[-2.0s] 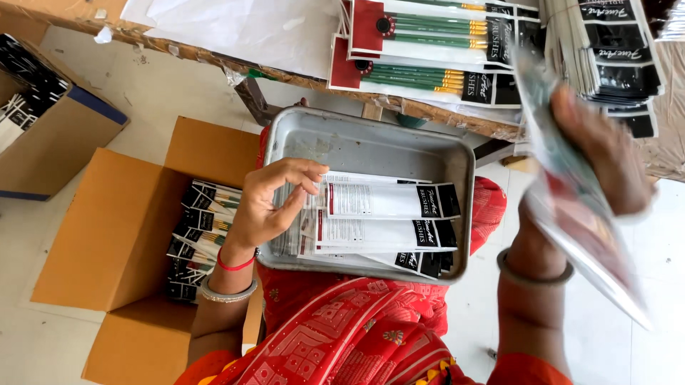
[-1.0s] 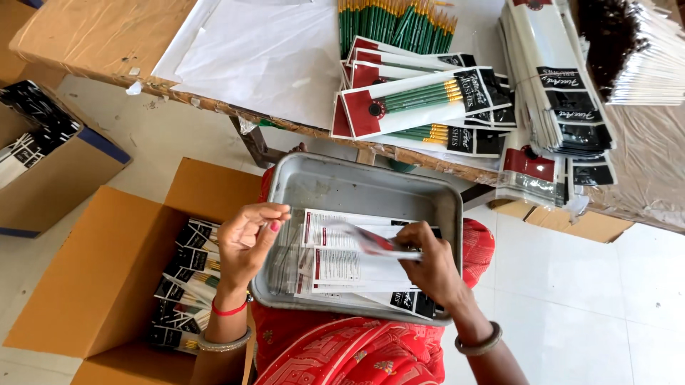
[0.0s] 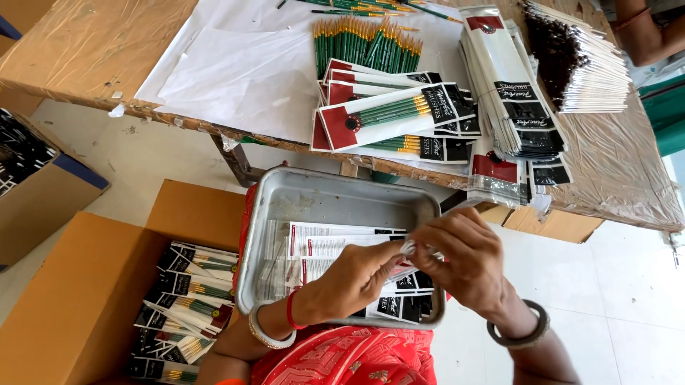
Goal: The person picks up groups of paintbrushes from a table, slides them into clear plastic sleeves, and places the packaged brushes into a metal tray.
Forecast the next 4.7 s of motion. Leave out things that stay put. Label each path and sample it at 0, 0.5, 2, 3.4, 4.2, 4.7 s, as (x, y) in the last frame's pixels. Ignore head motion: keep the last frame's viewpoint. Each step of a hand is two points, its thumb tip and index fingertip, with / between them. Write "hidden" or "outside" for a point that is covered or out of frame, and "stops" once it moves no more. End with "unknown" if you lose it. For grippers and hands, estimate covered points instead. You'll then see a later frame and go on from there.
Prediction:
packet of green paintbrushes: (400, 263) (392, 260) (472, 238) (389, 156) stops
packet of green paintbrushes: hidden hidden (365, 251) (371, 259) (396, 274) (382, 267)
left hand: (397, 261)/(404, 248) (376, 251)/(387, 227) (302, 255)/(306, 258) (364, 241)/(377, 236) (385, 264)/(394, 217) (374, 253)/(379, 235)
right hand: (420, 242)/(424, 232) (427, 258)/(421, 238) (422, 204)/(422, 181) (396, 259)/(415, 239) (512, 238)/(510, 232) (418, 252)/(416, 245)

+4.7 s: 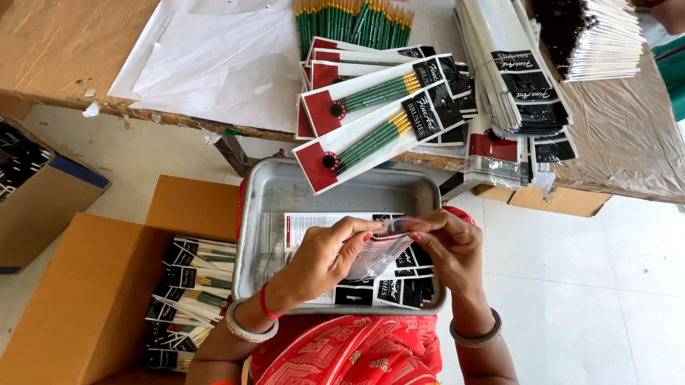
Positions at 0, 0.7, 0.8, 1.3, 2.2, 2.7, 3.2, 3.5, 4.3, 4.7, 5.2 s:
packet of green paintbrushes: (377, 251) (369, 241) (370, 243) (434, 135) (391, 42) stops
packet of green paintbrushes: hidden hidden hidden (344, 216) (344, 216) (339, 225) (392, 205) (353, 240) (361, 239) (350, 230) (349, 240)
left hand: (368, 238)/(372, 218) (359, 234)/(357, 227) (354, 235)/(351, 230) (297, 206)/(298, 195) (316, 205)/(318, 199) (298, 229)/(300, 217) (254, 207)/(256, 196) (346, 218)/(351, 192) (361, 226)/(368, 213) (334, 220)/(341, 190) (336, 231)/(332, 223)
right hand: (416, 233)/(414, 226) (410, 231)/(406, 226) (421, 228)/(420, 221) (421, 133)/(434, 97) (374, 194)/(372, 183) (353, 241)/(356, 207) (369, 232)/(371, 219) (345, 265)/(346, 240) (369, 210)/(368, 198) (457, 223)/(447, 207) (388, 224)/(387, 225)

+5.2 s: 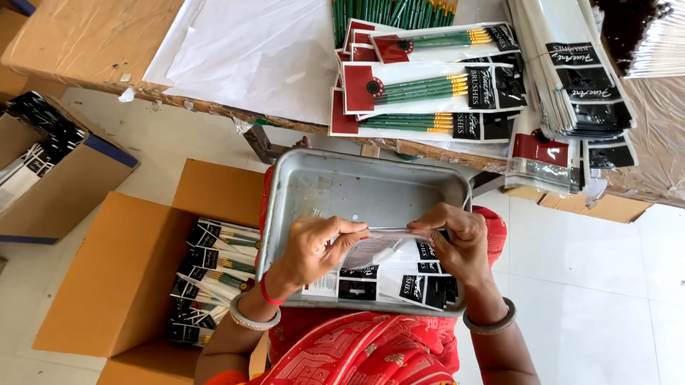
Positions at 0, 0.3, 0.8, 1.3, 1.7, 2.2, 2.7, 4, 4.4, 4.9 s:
packet of green paintbrushes: (377, 246) (373, 247) (370, 239) (477, 126) (439, 70) stops
packet of green paintbrushes: hidden hidden hidden (381, 241) (381, 241) (379, 234) (384, 239) (413, 294) (419, 270) (404, 264)
left hand: (362, 234)/(359, 226) (352, 239)/(361, 238) (354, 229)/(348, 223) (315, 229)/(316, 233) (304, 233)/(304, 235) (307, 236)/(308, 240) (298, 231)/(299, 231) (422, 237)/(425, 226) (404, 239)/(422, 205) (390, 234)/(388, 231)
right hand: (417, 229)/(416, 230) (422, 236)/(414, 240) (419, 226)/(420, 215) (476, 124)/(482, 93) (384, 251)/(383, 226) (388, 253)/(386, 220) (394, 255)/(394, 240) (423, 228)/(424, 207) (544, 236)/(540, 231) (439, 235)/(441, 231)

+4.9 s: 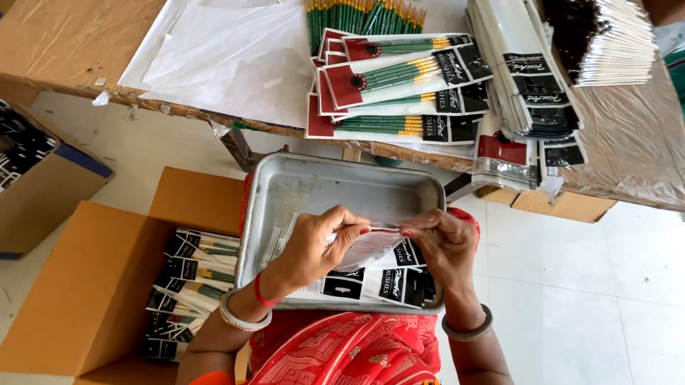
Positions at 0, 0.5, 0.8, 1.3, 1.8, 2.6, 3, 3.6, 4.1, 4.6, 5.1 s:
packet of green paintbrushes: (371, 246) (358, 244) (358, 241) (432, 98) (387, 48) stops
packet of green paintbrushes: hidden hidden hidden (357, 244) (357, 244) (375, 221) (367, 232) (384, 237) (370, 238) (371, 232) (360, 234)
left hand: (362, 230)/(360, 227) (341, 237)/(350, 233) (345, 234)/(345, 226) (281, 224)/(286, 227) (263, 223)/(264, 227) (280, 225)/(283, 199) (363, 211)/(373, 206) (381, 241)/(388, 232) (375, 230)/(385, 215) (358, 231)/(370, 210) (346, 223)/(359, 209)
right hand: (408, 231)/(409, 227) (409, 236)/(401, 236) (401, 229)/(403, 224) (433, 100)/(434, 71) (363, 234)/(358, 218) (365, 250)/(368, 238) (396, 232)/(419, 199) (408, 204)/(405, 193) (383, 230)/(380, 206) (503, 202)/(498, 197) (393, 227)/(393, 216)

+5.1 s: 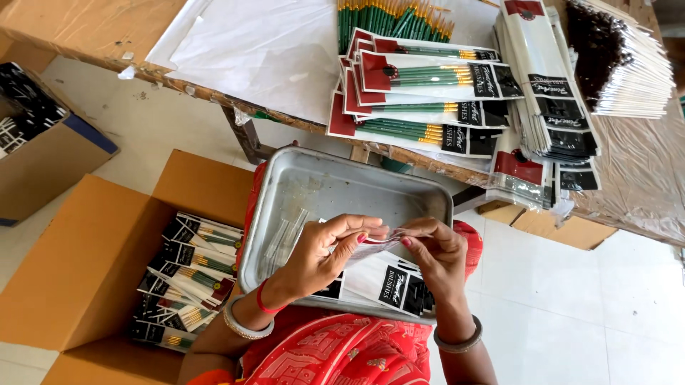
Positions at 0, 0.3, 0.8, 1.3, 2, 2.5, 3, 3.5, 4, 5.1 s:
packet of green paintbrushes: (375, 246) (366, 261) (356, 251) (438, 249) (465, 69) stops
packet of green paintbrushes: (369, 280) (369, 280) (369, 280) (369, 280) (369, 280) (336, 235) (352, 253) (412, 221) (384, 236) (389, 240)
left hand: (362, 234)/(376, 221) (352, 249)/(358, 240) (346, 243)/(346, 236) (303, 231)/(306, 233) (278, 237)/(279, 238) (279, 239)/(278, 242) (270, 227)/(271, 230) (297, 213)/(305, 193) (374, 207)/(386, 196) (367, 225)/(374, 202)
right hand: (406, 241)/(406, 230) (410, 249)/(410, 248) (395, 241)/(398, 238) (402, 234)/(398, 222) (369, 244)/(372, 227) (357, 286)/(366, 252) (356, 277)/(360, 255) (376, 252)/(387, 229) (398, 229)/(422, 202) (417, 239)/(416, 226)

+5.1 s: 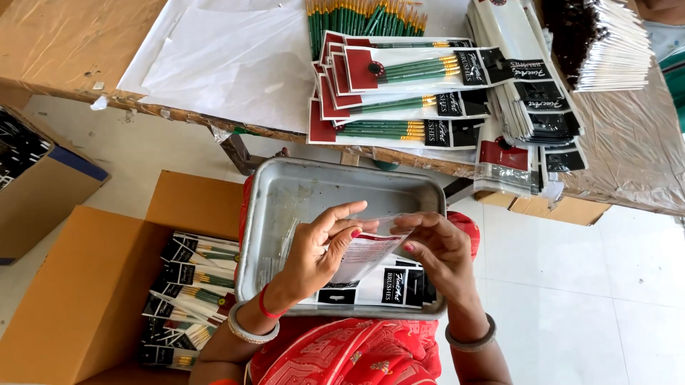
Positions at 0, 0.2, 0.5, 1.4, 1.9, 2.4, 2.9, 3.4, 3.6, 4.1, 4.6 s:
packet of green paintbrushes: (366, 255) (360, 254) (360, 255) (465, 233) (416, 56) stops
packet of green paintbrushes: (369, 287) (369, 287) (369, 287) (369, 287) (369, 287) (352, 269) (384, 226) (347, 247) (330, 267) (394, 253) (379, 271)
packet of green paintbrushes: hidden hidden hidden (347, 244) (347, 244) (347, 244) (351, 263) (320, 279) stops
left hand: (357, 230)/(363, 206) (352, 233)/(349, 227) (335, 245)/(344, 243) (292, 222)/(294, 224) (267, 219)/(270, 221) (272, 236)/(275, 237) (282, 236)/(285, 231) (349, 218)/(363, 208) (365, 216)/(377, 189) (371, 252)/(391, 224) (374, 241)/(388, 211)
right hand: (410, 239)/(408, 226) (403, 230)/(402, 230) (398, 239)/(393, 240) (415, 199)/(410, 186) (394, 147)/(399, 128) (358, 283)/(361, 258) (390, 249)/(394, 242) (384, 239)/(405, 217) (388, 216)/(395, 205) (469, 202)/(464, 207) (393, 246)/(415, 225)

